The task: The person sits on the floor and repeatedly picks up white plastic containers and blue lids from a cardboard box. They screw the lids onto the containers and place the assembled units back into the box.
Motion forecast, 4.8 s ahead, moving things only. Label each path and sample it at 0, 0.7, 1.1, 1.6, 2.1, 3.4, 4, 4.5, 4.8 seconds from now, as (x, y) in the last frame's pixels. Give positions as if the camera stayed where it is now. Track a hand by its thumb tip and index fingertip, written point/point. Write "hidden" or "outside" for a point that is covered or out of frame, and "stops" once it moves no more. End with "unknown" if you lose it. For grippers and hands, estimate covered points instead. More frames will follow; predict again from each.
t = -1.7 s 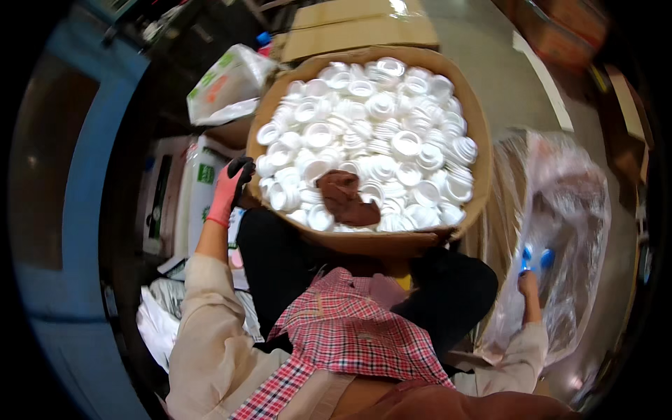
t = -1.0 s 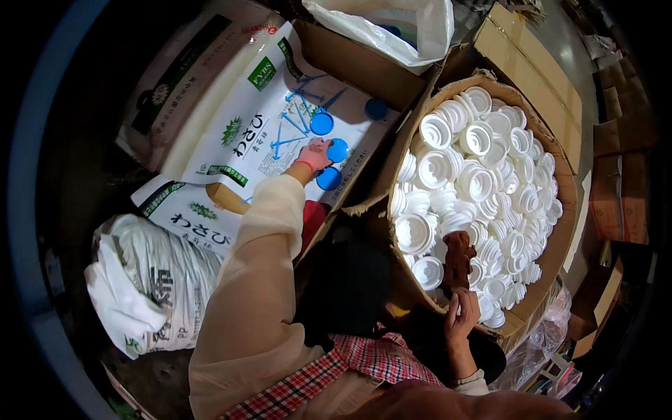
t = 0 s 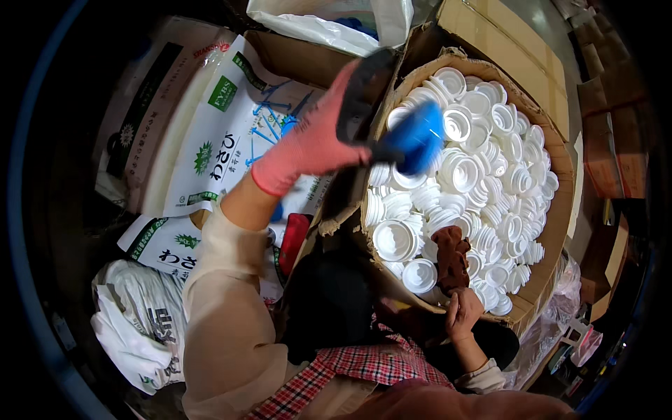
brown cloth: (452, 258) (452, 258) (452, 258) (452, 258) (447, 257) (476, 259) (455, 273) stops
blue plastic lid: (276, 211) (276, 211) (276, 211) (276, 211) (282, 178) (582, 353) (567, 326) (575, 329) (564, 323)
blue plastic lid: (410, 136) (464, 220) stops
blue plastic lid: (422, 147) (470, 225) stops
blue plastic lid: (345, 110) (340, 110) (337, 91) (491, 193) stops
blue plastic lid: (290, 128) (319, 105) (329, 95) (452, 139) stops
white threaded plastic container: hidden hidden hidden hidden hidden hidden (508, 233) (530, 262) (524, 271)
left hand: (365, 135)/(349, 62) (338, 124)/(331, 107) (342, 104)/(319, 82) (279, 182)/(269, 164) (267, 171)/(268, 163) (506, 247)/(523, 226) (500, 186)/(525, 208) (514, 238)/(525, 211) (522, 246)/(525, 228)
right hand: (455, 296)/(453, 296) (453, 308)/(453, 307) (449, 309)/(450, 305) (457, 295)/(453, 296) (453, 294)/(460, 285) (486, 259)/(498, 244) (514, 246)/(517, 236) (514, 272)/(546, 237) (507, 289)/(535, 253)

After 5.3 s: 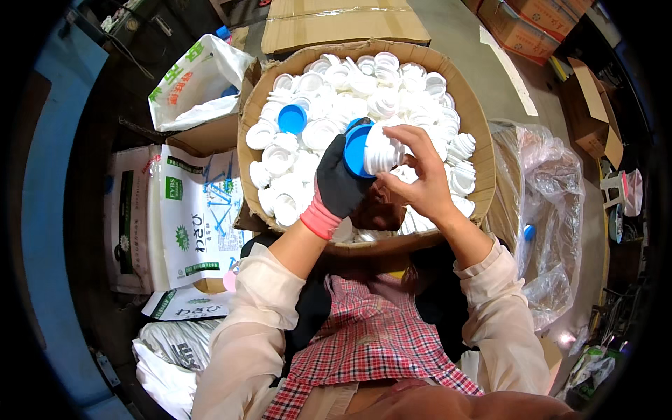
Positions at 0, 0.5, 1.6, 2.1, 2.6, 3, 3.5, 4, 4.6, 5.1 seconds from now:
blue plastic lid: (359, 150) (361, 142) (393, 149) hidden hidden hidden hidden hidden hidden hidden
blue plastic lid: (351, 166) (351, 166) (351, 166) (357, 162) (338, 136) (336, 138) (344, 149) (342, 141) (345, 143) (339, 145)
white threaded plastic container: (384, 148) (377, 154) (386, 158) (523, 222) hidden hidden hidden hidden hidden hidden
white threaded plastic container: hidden hidden hidden hidden hidden (401, 168) (392, 137) (415, 133) (396, 143) (375, 147)
left hand: (374, 161)/(371, 130) (370, 164)/(361, 131) (368, 146)/(362, 125) (352, 166)/(355, 146) (331, 135)/(346, 120) (301, 114)/(342, 105) (310, 131)/(354, 115) (332, 139)/(354, 112) (325, 130)/(352, 114) (363, 160)/(351, 121)
right hand: (381, 179)/(388, 131) (373, 179)/(388, 137) (384, 165)/(391, 137) (517, 220)/(529, 218) (473, 162)/(473, 154) (416, 181)/(419, 174) (393, 146)/(393, 114) (436, 146)/(426, 111) (413, 143)/(399, 122) (384, 180)/(380, 131)

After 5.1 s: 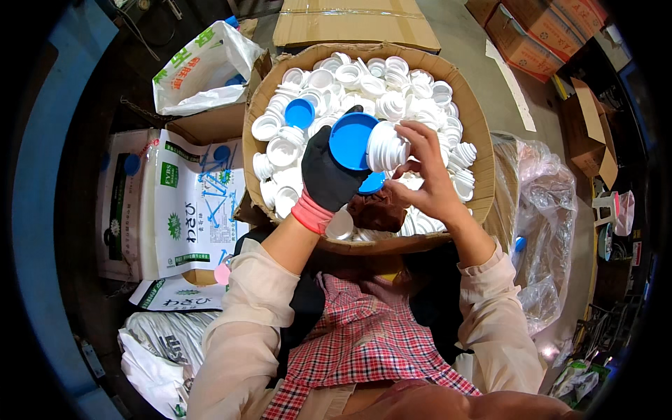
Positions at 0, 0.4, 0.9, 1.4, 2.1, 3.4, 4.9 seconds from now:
blue plastic lid: (354, 142) (363, 145) (376, 141) (377, 148) (355, 147) (367, 211) (351, 214)
blue plastic lid: (371, 183) (371, 183) (371, 183) (371, 183) (367, 180) (355, 172) (358, 151)
white threaded plastic container: (387, 147) (403, 152) (386, 154) (387, 158) (357, 139) (368, 211) (350, 211)
white threaded plastic container: hidden hidden hidden hidden hidden (393, 172) (417, 151)
left hand: (375, 159)/(366, 120) (376, 157)/(371, 119) (355, 154)/(377, 118) (387, 172)/(383, 125) (347, 139)/(350, 120) (372, 221)/(365, 196) (318, 114)/(375, 112)
right hand: (393, 180)/(395, 131) (395, 179)/(411, 132) (377, 182)/(400, 137) (414, 149)/(399, 125) (380, 188)/(387, 177) (401, 191)/(389, 184) (428, 167)/(415, 134)

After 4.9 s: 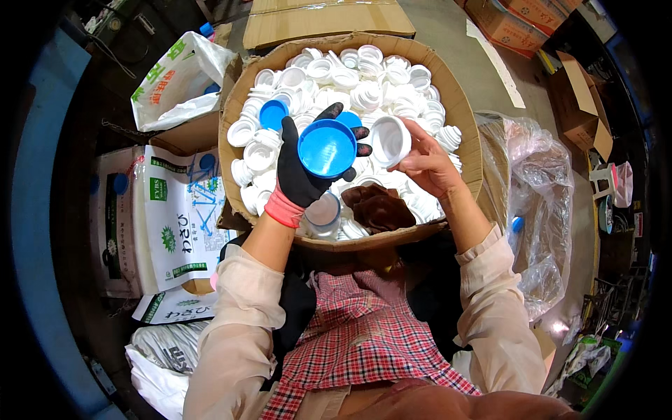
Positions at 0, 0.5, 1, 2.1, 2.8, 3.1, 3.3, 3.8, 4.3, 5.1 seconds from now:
brown cloth: (378, 207) (378, 207) (378, 207) (378, 207) (365, 180) (385, 184) (376, 184) (390, 198) (388, 187) (388, 187)
blue plastic lid: (327, 148) (333, 161) (331, 155) (360, 159) (323, 148) (351, 168) (342, 154) (357, 201) (350, 198) (350, 198)
blue plastic lid: (349, 123) (349, 123) (349, 123) (349, 123) (349, 123) (349, 123) (349, 123) (349, 123) (333, 125) (318, 137)
white threaded plastic container: (390, 142) (362, 160) (335, 162) (368, 171) (326, 152) (355, 178) (344, 164) (357, 203) (349, 196) (349, 196)
white threaded plastic container: hidden hidden hidden hidden hidden hidden hidden hidden (417, 147) (408, 130)
left hand: (281, 116)/(341, 106) (301, 129)/(348, 124) (311, 134)/(347, 120) (372, 179)/(371, 143) (327, 156)/(331, 138) (358, 188)/(351, 156) (354, 173)/(338, 142) (370, 206)/(358, 179) (309, 141)/(314, 140) (284, 116)/(328, 105)
right hand: (402, 157)/(387, 123) (372, 184)/(369, 138) (356, 186)/(348, 145) (387, 121)/(367, 153) (374, 166)/(368, 154) (373, 158)/(373, 148) (375, 156)/(373, 147) (381, 167)/(369, 155) (339, 139)/(344, 128) (405, 146)/(404, 118)

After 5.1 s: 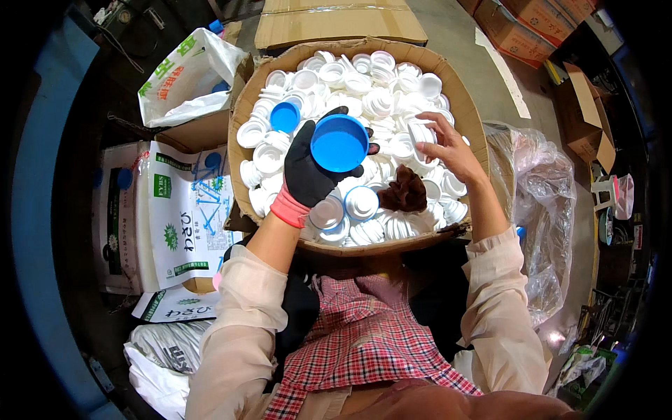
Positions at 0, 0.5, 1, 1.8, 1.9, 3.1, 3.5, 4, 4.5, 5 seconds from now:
blue plastic lid: (339, 143) (355, 138) (327, 142) (353, 145) (352, 146) (368, 148) (388, 156) (367, 151) (360, 171) (360, 171)
white threaded plastic container: (422, 140) (382, 174) (413, 157) (415, 143) (415, 141) (379, 160) (391, 169) (368, 152) (360, 168) (360, 168)
left hand: (302, 119)/(346, 110) (307, 124)/(344, 118) (283, 120)/(332, 106) (365, 175)/(363, 126) (366, 175)/(363, 127) (381, 173)/(375, 133) (377, 183)/(364, 153) (351, 153)/(351, 146) (241, 125)/(244, 118) (250, 126)/(287, 120)
right hand: (418, 155)/(419, 127) (393, 193)/(371, 171) (423, 191)/(413, 131) (416, 166)/(420, 120) (413, 169)/(419, 121) (385, 171)/(389, 131) (417, 122)/(398, 148) (382, 146)/(378, 147) (313, 125)/(303, 119) (315, 124)/(314, 117)

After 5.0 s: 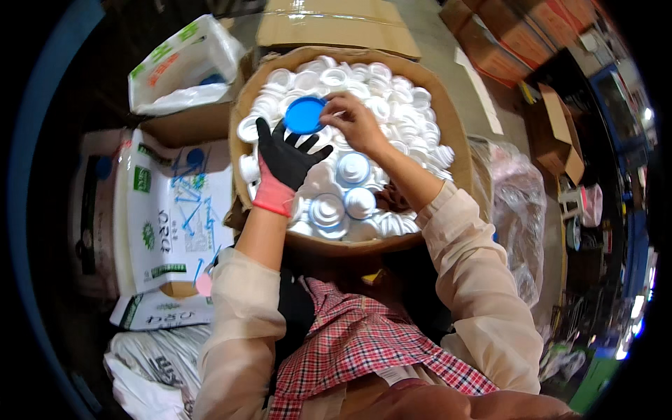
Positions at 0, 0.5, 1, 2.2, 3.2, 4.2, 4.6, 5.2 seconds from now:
blue plastic lid: (306, 115) (382, 142) (382, 146) (360, 150) (354, 153) (377, 153) (388, 155) (360, 144)
white threaded plastic container: hidden (433, 159) (422, 154) (398, 146) (384, 157) (376, 158) (382, 166) (349, 147)
left hand: (260, 119)/(291, 118) (359, 142)/(372, 125) (337, 117)/(375, 125) (301, 117)/(361, 121) (312, 125)/(361, 123) (360, 151)/(370, 125) (387, 175)/(378, 136) (353, 155)/(348, 133)
right hand: (323, 124)/(323, 117) (435, 154)/(440, 142) (425, 152)/(432, 140) (418, 162)/(402, 130) (384, 184)/(383, 137) (371, 183)/(384, 139) (402, 139)/(387, 135) (392, 165)/(395, 159)

